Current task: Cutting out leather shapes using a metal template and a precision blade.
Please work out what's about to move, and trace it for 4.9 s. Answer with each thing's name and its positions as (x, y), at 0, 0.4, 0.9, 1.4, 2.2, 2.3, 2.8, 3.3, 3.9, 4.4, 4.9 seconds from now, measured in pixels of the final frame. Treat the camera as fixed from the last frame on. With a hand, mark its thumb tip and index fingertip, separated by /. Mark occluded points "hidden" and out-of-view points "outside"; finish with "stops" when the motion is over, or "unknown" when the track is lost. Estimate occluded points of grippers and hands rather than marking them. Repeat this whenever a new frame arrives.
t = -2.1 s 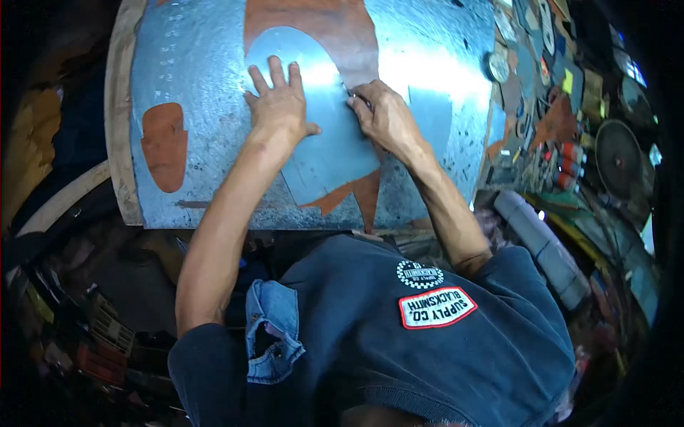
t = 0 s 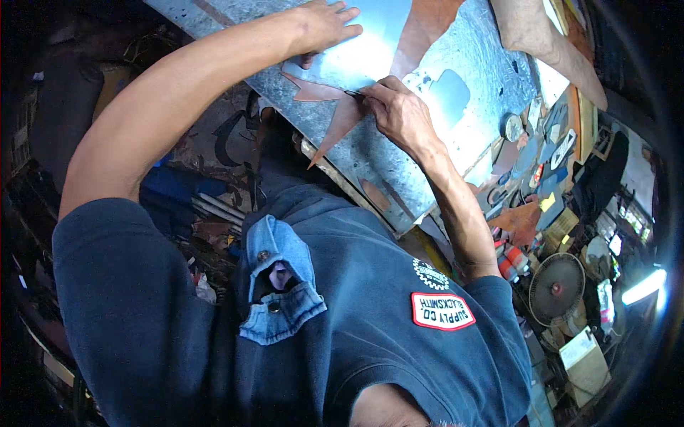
large rounded metal template: (358, 43) (358, 43) (358, 43) (358, 43) (355, 72) (356, 69) (371, 43) stops
dark-handled precision blade: (357, 95) (383, 103) (392, 101) (370, 134) (334, 192) (338, 190) (372, 138) (337, 89) (357, 114) outside (307, 51)
large rounded brown leather cutout: hidden hidden hidden hidden (311, 113) (312, 114) (274, 8) (284, 23) (331, 37) hidden outside
left hand: (312, 47)/(353, 27) (306, 56)/(354, 30) (307, 59)/(358, 32) (325, 63)/(342, 32) (320, 96)/(323, 102) (322, 89)/(326, 95) outside (283, 0)/outside outside outside outside
right hand: (373, 101)/(367, 93) (396, 109)/(388, 99) (411, 104)/(402, 96) (367, 157)/(364, 128) (372, 162)/(365, 155) (375, 160)/(369, 154) (376, 131)/(373, 128) (321, 64)/(362, 41) (346, 104)/(358, 89) unknown

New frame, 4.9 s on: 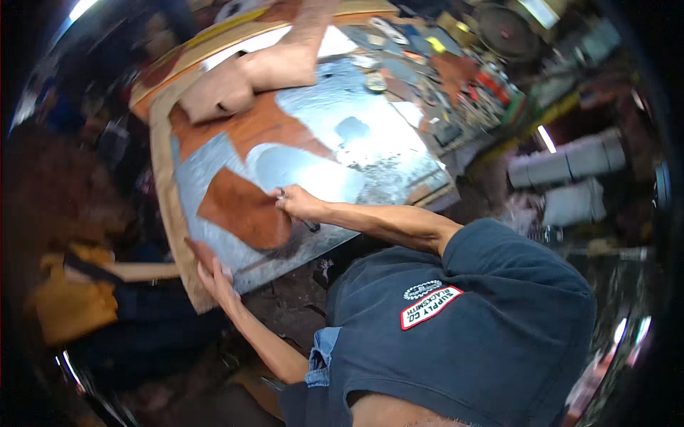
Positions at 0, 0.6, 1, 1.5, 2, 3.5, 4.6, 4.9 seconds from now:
large rounded metal template: (308, 179) (308, 179) (308, 179) (308, 179) (308, 179) (305, 185) (345, 164) (346, 168)
dark-handled precision blade: (308, 222) hidden hidden hidden (470, 141) hidden (390, 222) (392, 224)
large rounded brown leather cutout: (245, 209) (344, 88) (413, 45) (450, 75) (443, 69) stops
small brown leather cutout: (202, 254) (298, 135) (343, 87) (410, 69) (438, 69) hidden hidden hidden
large brown leather hide: (251, 128) (251, 128) (251, 128) (251, 128) (251, 128) (250, 131) (253, 176) (248, 168)
long tan leather roll: (291, 53) (291, 53) (291, 53) (291, 53) (291, 53) (291, 53) (291, 53) (300, 69)
left hand: (216, 257)/(204, 253) (303, 142)/(280, 140) (342, 100)/(322, 94) (403, 77)/(388, 74) (421, 91)/(405, 80) (252, 144)/(232, 140) (265, 186)/(257, 178) (287, 108)/(284, 111)
right hand: (275, 203)/(266, 194) (385, 88)/(372, 78) (436, 46)/(429, 39) (468, 84)/(471, 82) (466, 125)/(459, 125) (339, 222)/(353, 186) (380, 194)/(384, 194) (381, 198)/(383, 203)

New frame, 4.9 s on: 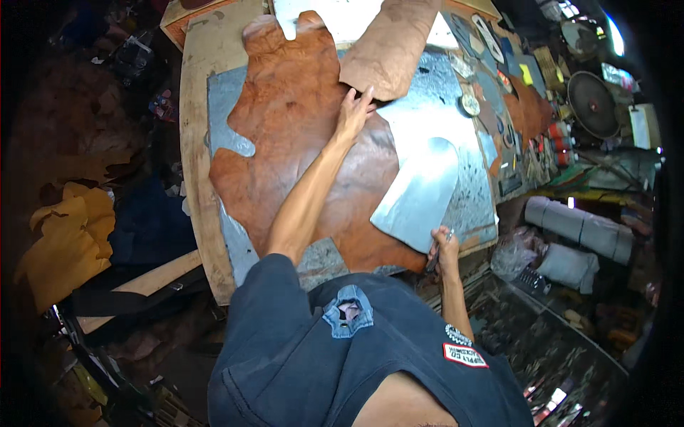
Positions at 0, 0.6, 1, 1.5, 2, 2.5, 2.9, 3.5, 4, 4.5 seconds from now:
large rounded metal template: (419, 195) (419, 192) (415, 194) (416, 194) (415, 191) (447, 201) (457, 215) (482, 207) (470, 211) (454, 204)
dark-handled precision blade: (435, 257) (439, 257) (441, 257) (441, 257) (435, 259) (448, 269) (451, 283) (467, 269) (460, 276) (467, 279)
large brown leather hide: (299, 144) (304, 159) (310, 170) (312, 166) (312, 169) (329, 167) (312, 159) (302, 167) (301, 168) (295, 158)
left hand: (371, 92)/(359, 88) (356, 133)/(353, 129) (226, 196)/(213, 181) (227, 193)/(214, 175) (203, 180)/(202, 176) (257, 148)/(254, 136) (240, 135)/(237, 123) (320, 174)/(305, 147) (392, 255)/(394, 224) (300, 188)/(281, 165)
right hand: (434, 229)/(433, 232) (439, 224)/(440, 230) (441, 222)/(442, 227) (442, 223)/(441, 223) (438, 226)/(435, 222) (457, 240)/(455, 233) (465, 256)/(462, 249) (484, 246)/(482, 236) (476, 252)/(473, 245) (469, 251)/(464, 242)

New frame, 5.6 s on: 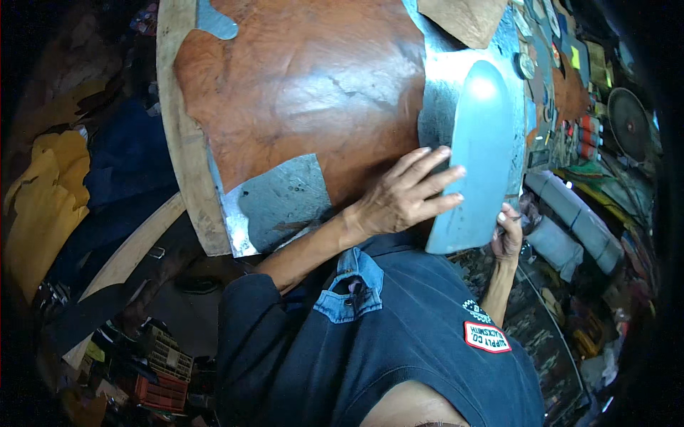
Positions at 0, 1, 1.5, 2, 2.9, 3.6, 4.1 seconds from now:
large rounded metal template: (476, 160) (449, 149) (436, 135) (300, 123) (298, 123) (309, 120) (312, 125)
dark-handled precision blade: (500, 237) hidden hidden hidden (542, 135) hidden hidden
large rounded brown leather cutout: hidden (571, 91) (571, 91) (571, 91) (571, 91) (578, 96) (593, 75)
left hand: (443, 200)/(457, 194) (392, 164)/(386, 129) (382, 169)/(387, 149) (271, 169)/(261, 151) (283, 163)/(273, 155) (290, 165)/(281, 159) (297, 164)/(290, 157)
right hand: (503, 212)/(494, 202) (462, 215)/(457, 203) (457, 201)/(450, 189) (417, 199)/(423, 176) (552, 121)/(550, 118) (578, 110)/(578, 110) (615, 87)/(613, 79)

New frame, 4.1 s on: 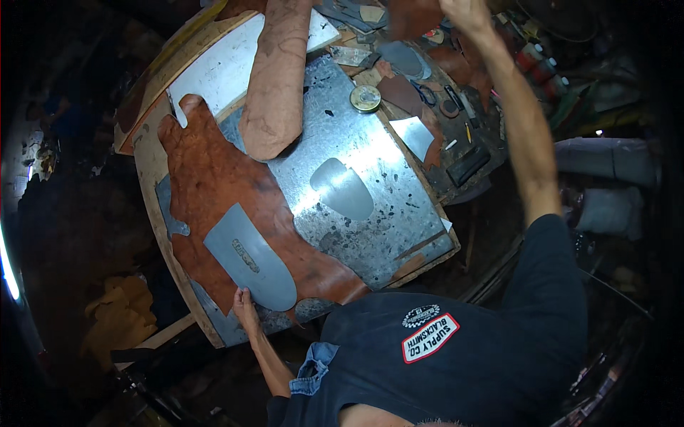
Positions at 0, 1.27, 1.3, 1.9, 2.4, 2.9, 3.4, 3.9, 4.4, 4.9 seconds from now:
large rounded metal template: (249, 257) (227, 299) (223, 305) (239, 290) (238, 288) (271, 247) (268, 245) stops
dark-handled precision blade: hidden hidden hidden (304, 313) (321, 301) (339, 287) hidden hidden hidden hidden
large rounded brown leather cutout: (414, 17) (350, 136) stops
left hand: (244, 286)/(244, 281) (244, 326)/(241, 320) (242, 329)/(239, 323) (251, 323)/(252, 319) (252, 320)/(255, 317) (260, 278)/(264, 274) (249, 245)/(226, 224) (247, 248)/(224, 227) (250, 245)/(226, 222) (252, 244)/(228, 222)
right hand: outside (285, 318)/(281, 310) (281, 323)/(277, 315) (299, 316)/(298, 310) (297, 309)/(296, 303) (319, 269)/(320, 264) (323, 267)/(321, 242) (317, 290)/(314, 259) (317, 288)/(321, 255) (318, 285)/(323, 256)

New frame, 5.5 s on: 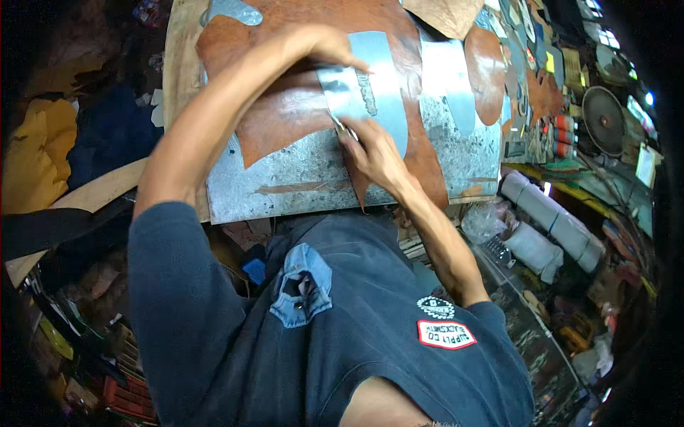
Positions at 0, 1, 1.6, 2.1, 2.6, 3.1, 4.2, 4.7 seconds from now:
dark-handled precision blade: (341, 126) hidden (320, 69) (342, 131) (353, 155) (341, 135) (385, 174) (394, 170)
right hand: (350, 135)/(348, 117) (314, 60)/(315, 50) (325, 78)/(324, 69) (349, 142)/(348, 129) (361, 163)/(358, 150) (352, 146)/(347, 134) (399, 181)/(391, 170) (416, 168)/(403, 164)

